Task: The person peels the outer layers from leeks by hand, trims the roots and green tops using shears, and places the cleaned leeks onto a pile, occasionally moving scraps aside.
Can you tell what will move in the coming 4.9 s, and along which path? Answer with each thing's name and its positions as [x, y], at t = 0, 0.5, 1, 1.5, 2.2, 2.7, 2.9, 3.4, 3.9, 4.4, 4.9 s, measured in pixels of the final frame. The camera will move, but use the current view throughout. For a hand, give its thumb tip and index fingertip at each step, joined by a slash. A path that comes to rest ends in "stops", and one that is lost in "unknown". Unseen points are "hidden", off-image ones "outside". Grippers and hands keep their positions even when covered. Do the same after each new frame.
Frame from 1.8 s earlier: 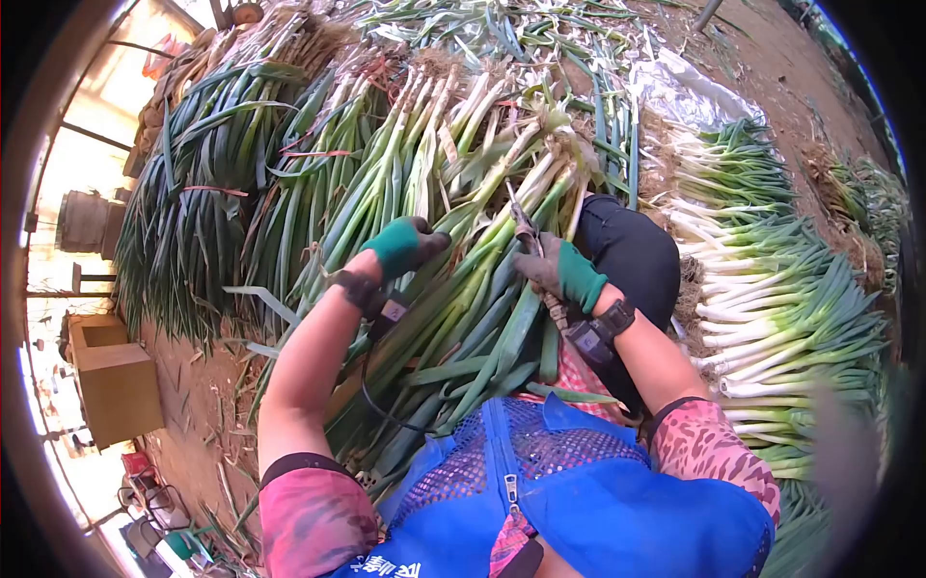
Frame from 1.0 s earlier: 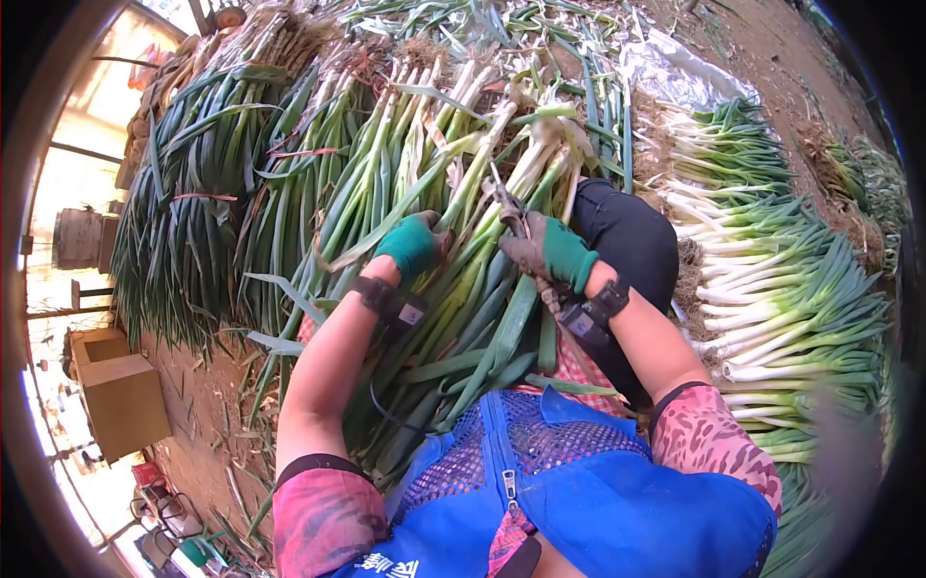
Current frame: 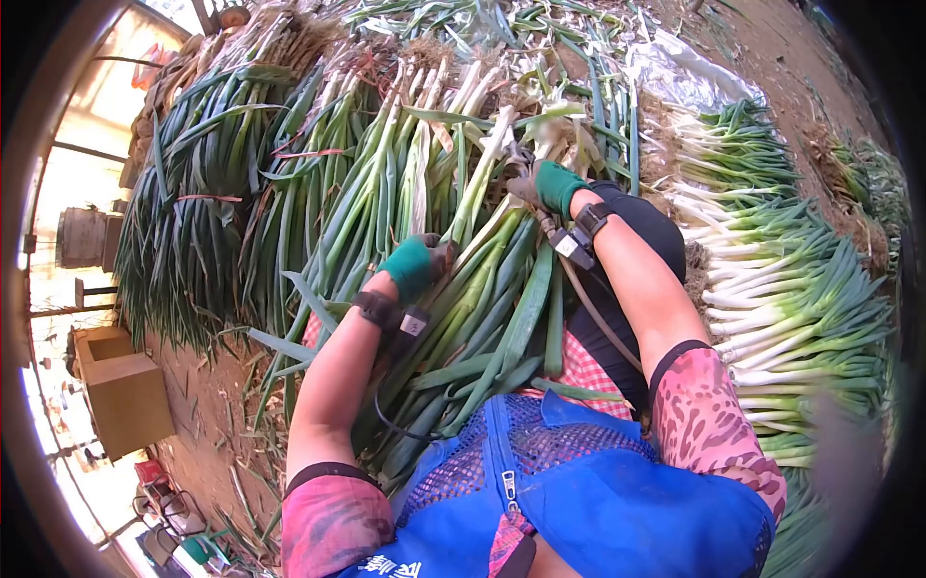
metal air nozzle tool with hose: [521, 162] [536, 199] [525, 208] [522, 209] [490, 247] [502, 159] [500, 187] [498, 213] [499, 143] [505, 155] [489, 199]
thick leek with pale green stalk: hidden hidden [431, 186] [431, 186] [432, 205] [442, 203] [441, 198] [441, 200] [444, 218] [446, 224] [427, 221]
left hand: [457, 244]/[451, 258] [448, 255]/[427, 263] [371, 213]/[353, 208] [411, 217]/[394, 218] [445, 222]/[414, 213] [447, 222]/[416, 214] [441, 214]/[412, 213] [437, 211]/[413, 219] [443, 234]/[420, 239] [447, 242]/[422, 244] [421, 241]/[411, 242]
right hand: [511, 184]/[534, 184] [529, 219]/[531, 224] [518, 235]/[539, 233] [517, 235]/[538, 237] [493, 285]/[510, 276] [486, 184]/[503, 177] [493, 208]/[509, 227] [495, 244]/[513, 239] [489, 164]/[511, 161] [497, 178]/[510, 172] [487, 221]/[512, 234]

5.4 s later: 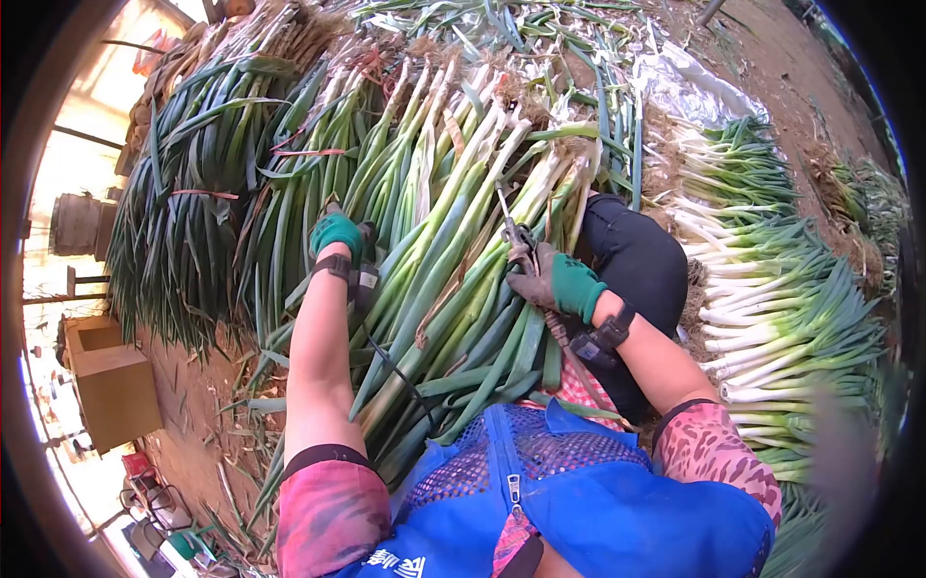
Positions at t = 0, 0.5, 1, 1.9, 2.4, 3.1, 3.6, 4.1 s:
metal air nozzle tool with hose: [519, 243] [522, 247] [521, 245] [488, 276] [464, 241] [467, 231] [461, 215] [458, 182]
handful of unpeeled leeks: [357, 195] [344, 215] [358, 196] [420, 207] [419, 210] [423, 214] [430, 226] [431, 241]
left hand: [365, 221]/[336, 211] [337, 248]/[325, 252] [359, 205]/[351, 206] [427, 224]/[406, 213] [427, 228]/[403, 218] [432, 237]/[410, 232] [434, 249]/[411, 251] [434, 269]/[430, 282]
right hand: [516, 278]/[538, 261] [515, 280]/[532, 260] [518, 280]/[540, 259] [494, 315]/[500, 295] [464, 279]/[482, 266] [466, 266]/[481, 255] [460, 247]/[471, 243] [463, 224]/[468, 217]

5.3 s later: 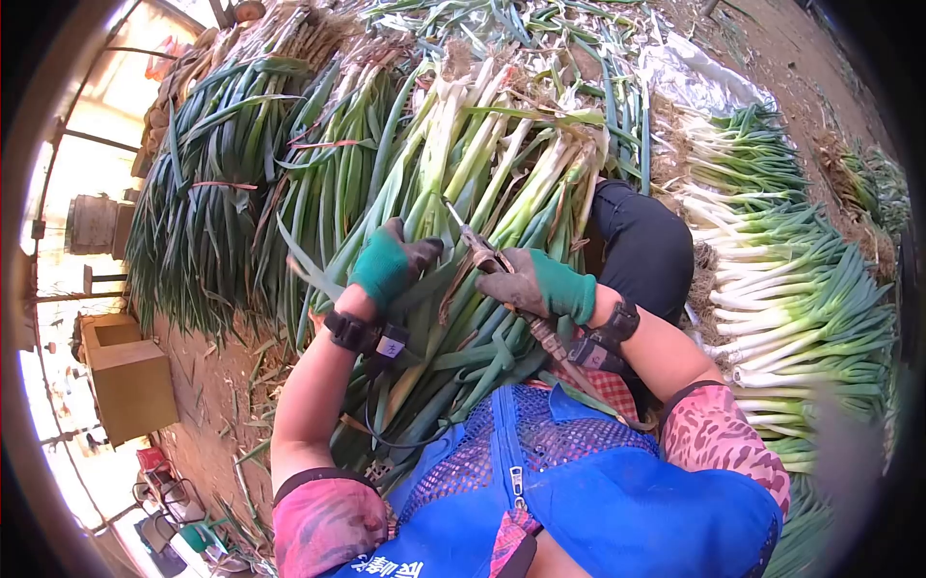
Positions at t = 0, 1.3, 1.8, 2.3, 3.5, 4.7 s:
metal air nozzle tool with hose: [482, 253] [457, 138] [540, 173] [551, 186] hidden hidden
handful of unpeeled leeks: [425, 214] [439, 223] [448, 233] [460, 199] [431, 263] hidden
left hand: [436, 245]/[412, 247] [432, 248]/[428, 260] [441, 284]/[417, 280] [475, 228]/[442, 198] [403, 310]/[386, 287] [221, 298]/[242, 268]
right hand: [485, 290]/[494, 288] [465, 158]/[480, 148] [537, 202]/[552, 194] [542, 207]/[567, 198] [660, 287]/[662, 289] outside

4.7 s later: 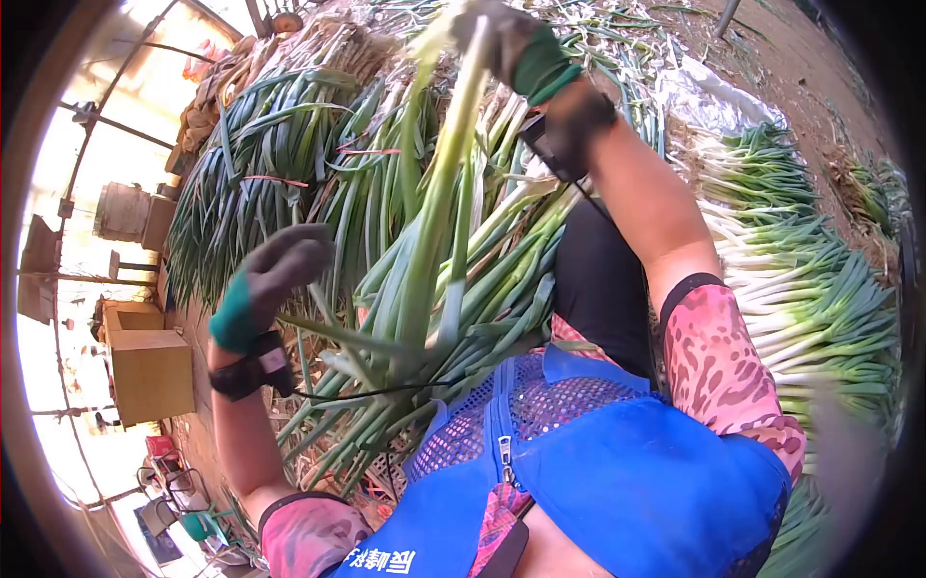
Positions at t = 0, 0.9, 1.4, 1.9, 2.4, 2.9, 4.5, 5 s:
bunch of long leeks with bushy roots: [431, 224] [296, 240] [230, 276] [395, 221] [399, 281] [348, 282] [396, 250] [434, 248]
peeled leek skins: hidden hidden hidden hidden hidden [542, 137] [636, 153] [597, 131]
left hand: [307, 247]/[322, 231] [307, 173]/[320, 171] [236, 233]/[241, 243] [422, 206]/[434, 196] [418, 307]/[434, 286] [361, 311]/[381, 289] [410, 253]/[402, 244] [451, 254]/[438, 233]
right hand: [489, 5]/[470, 7] [443, 136]/[448, 155] [501, 199]/[517, 193] [455, 76]/[450, 81] [599, 22]/[568, 25] [526, 119]/[501, 97] [651, 140]/[642, 122] [588, 106]/[574, 96]

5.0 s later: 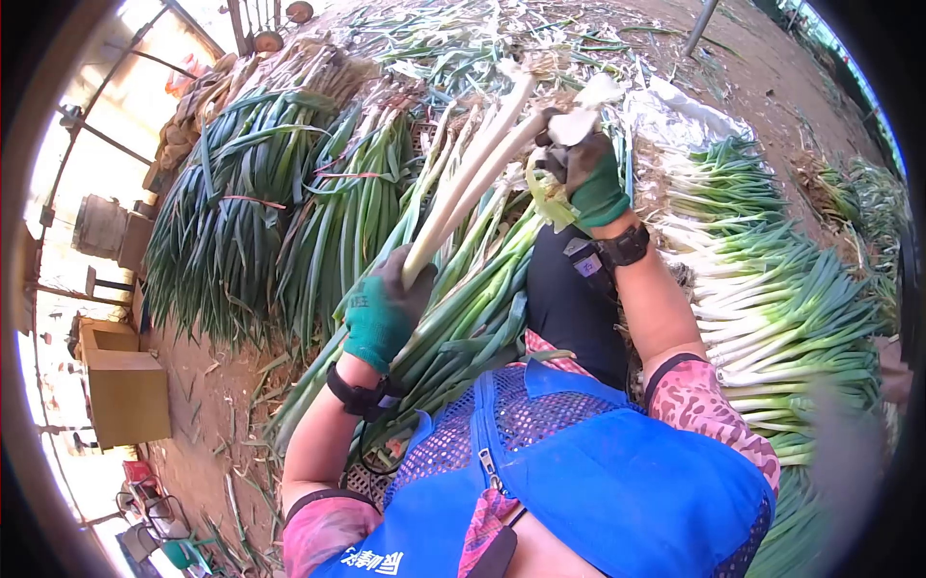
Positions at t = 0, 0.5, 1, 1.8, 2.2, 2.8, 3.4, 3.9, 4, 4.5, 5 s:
bunch of long leeks with bushy roots: [414, 266] [365, 276] [165, 240] [425, 259] [641, 194] [784, 359] [797, 324] stops
peeled leek skins: [567, 152] [664, 197] [656, 312] hidden hidden hidden hidden hidden hidden hidden hidden
left hand: [430, 272]/[417, 252] [383, 288]/[379, 274] [177, 240]/[176, 208] [401, 261]/[404, 250] [546, 206]/[584, 157] [470, 288]/[470, 267] [471, 285]/[472, 271] [467, 285]/[467, 272] [468, 285]/[469, 273] [473, 285]/[471, 274] [460, 277]/[455, 271]
right hand: [559, 128]/[546, 119] [672, 211]/[672, 209] [663, 265]/[664, 260] [458, 279]/[431, 220] [622, 237]/[616, 215] [779, 348]/[775, 355] [692, 351]/[688, 357] [682, 345]/[668, 347] [678, 353]/[665, 354] [708, 314]/[699, 313] [702, 284]/[694, 284]

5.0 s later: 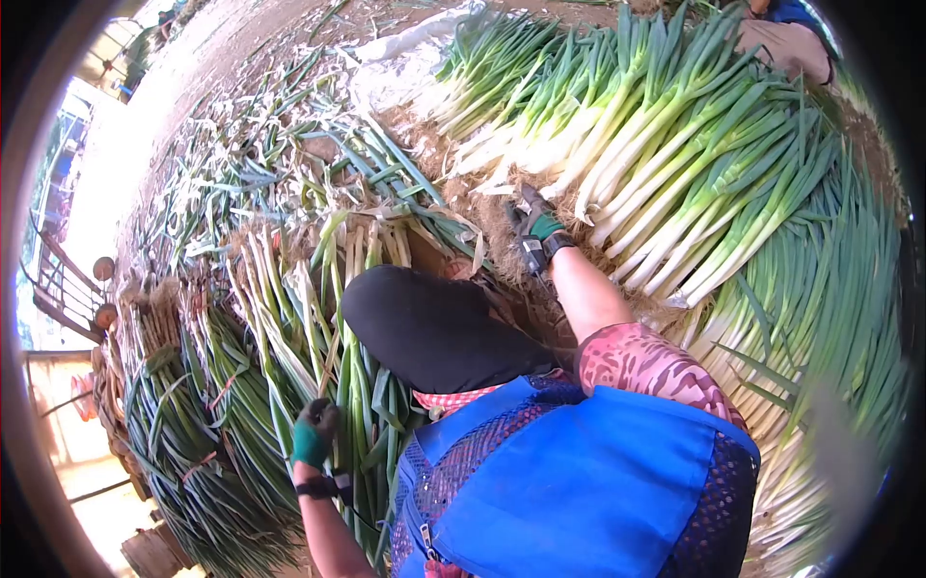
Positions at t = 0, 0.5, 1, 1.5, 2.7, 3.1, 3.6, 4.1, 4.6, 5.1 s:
small bunch of leeks with loose skins: [321, 368] [321, 368] [266, 412] [282, 448] [291, 393] [284, 397] [279, 405] [274, 415] [274, 393] [287, 416]
left hand: [329, 408]/[327, 403] [356, 382]/[331, 379] [266, 433]/[276, 432] [274, 470]/[277, 467] [239, 441]/[247, 435] [247, 443]/[254, 431] [229, 446]/[235, 434] [249, 450]/[243, 431] [252, 440]/[248, 414] [251, 460]/[262, 443]
right hand: [524, 186]/[521, 191] [431, 263]/[429, 265] [323, 341]/[343, 327] [359, 329]/[374, 293] [255, 391]/[250, 400] [257, 450]/[250, 441] [274, 459]/[279, 445] [265, 464]/[273, 450] [219, 428]/[218, 414] [211, 375]/[176, 352]

